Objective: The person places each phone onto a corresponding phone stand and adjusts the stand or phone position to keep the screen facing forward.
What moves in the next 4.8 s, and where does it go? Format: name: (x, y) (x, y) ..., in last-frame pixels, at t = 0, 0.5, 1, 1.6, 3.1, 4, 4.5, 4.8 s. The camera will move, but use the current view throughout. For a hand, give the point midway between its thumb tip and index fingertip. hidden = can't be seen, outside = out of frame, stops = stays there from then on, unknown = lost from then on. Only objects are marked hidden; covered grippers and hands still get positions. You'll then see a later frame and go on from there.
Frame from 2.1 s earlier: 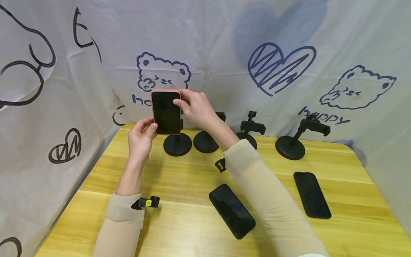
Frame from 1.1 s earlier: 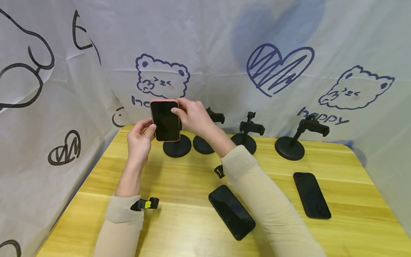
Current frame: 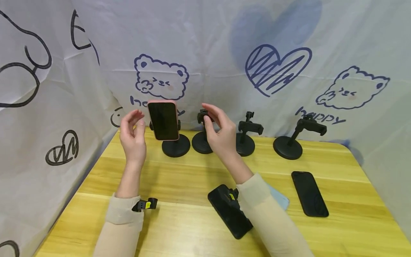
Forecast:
left hand: (142, 116) (169, 128) (199, 131) (205, 123) (196, 119) (201, 120) stops
right hand: (203, 111) (218, 116) (216, 115) (216, 116) (218, 122) stops

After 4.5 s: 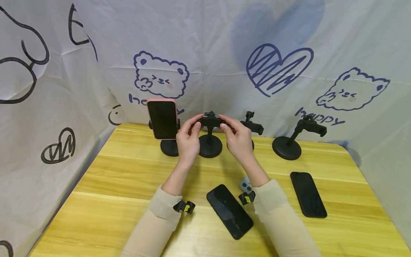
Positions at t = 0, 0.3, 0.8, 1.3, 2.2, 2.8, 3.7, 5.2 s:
black phone: (230, 211) (230, 211) (230, 211) (230, 211) (228, 211) (227, 210) (224, 179) (230, 134)
right hand: (218, 120) (217, 119) (218, 122) (228, 142) (223, 202) (223, 203) (223, 176) (229, 135)

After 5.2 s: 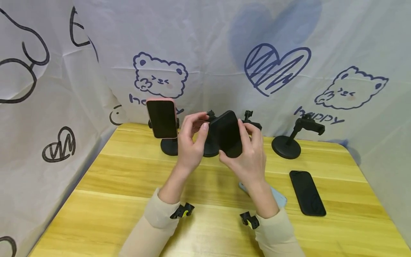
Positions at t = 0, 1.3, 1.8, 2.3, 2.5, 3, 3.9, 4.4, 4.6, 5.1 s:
black phone: (227, 134) (222, 132) (218, 140) (227, 132) (234, 127) (234, 128) (227, 97) (222, 96) (221, 99) (221, 100)
left hand: (206, 120) (210, 127) (209, 129) (214, 129) (216, 130) (214, 130) (198, 117) stops
right hand: (227, 135) (231, 131) (224, 141) (231, 135) (237, 132) (234, 135) (229, 102) (224, 98) stops

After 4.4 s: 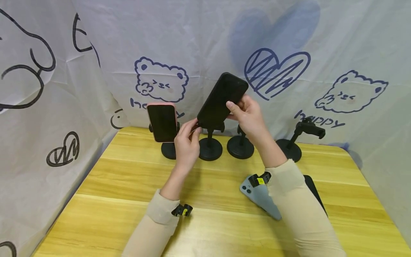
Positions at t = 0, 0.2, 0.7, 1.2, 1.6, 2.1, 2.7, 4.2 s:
black phone: (222, 101) (222, 103) (221, 104) (222, 103) (222, 103) (221, 104) (219, 104) (215, 105)

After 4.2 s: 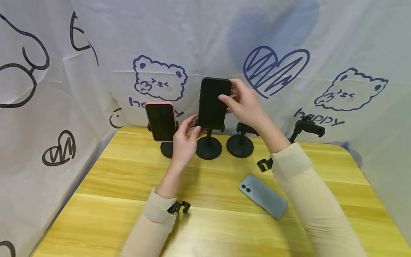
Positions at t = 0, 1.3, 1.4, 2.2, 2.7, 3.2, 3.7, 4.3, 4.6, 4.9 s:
right hand: (218, 93) (217, 97) (216, 97) (216, 99) (216, 100) (215, 100) stops

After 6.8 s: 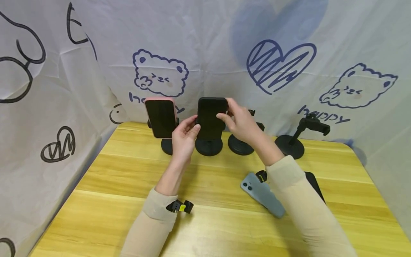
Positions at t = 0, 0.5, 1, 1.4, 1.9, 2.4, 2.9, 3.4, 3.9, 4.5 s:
black phone stand with round base: (240, 143) (240, 143) (240, 143) (240, 143) (240, 143) (256, 134) (257, 134) (264, 133) (261, 133) (261, 134)
left hand: (198, 121) (199, 120) (200, 119) (200, 118) (222, 132) (242, 125) stops
right hand: (217, 112) (219, 108) (248, 115) (268, 122) (260, 126) (258, 127) (258, 126) (258, 126) (259, 125) (261, 128)

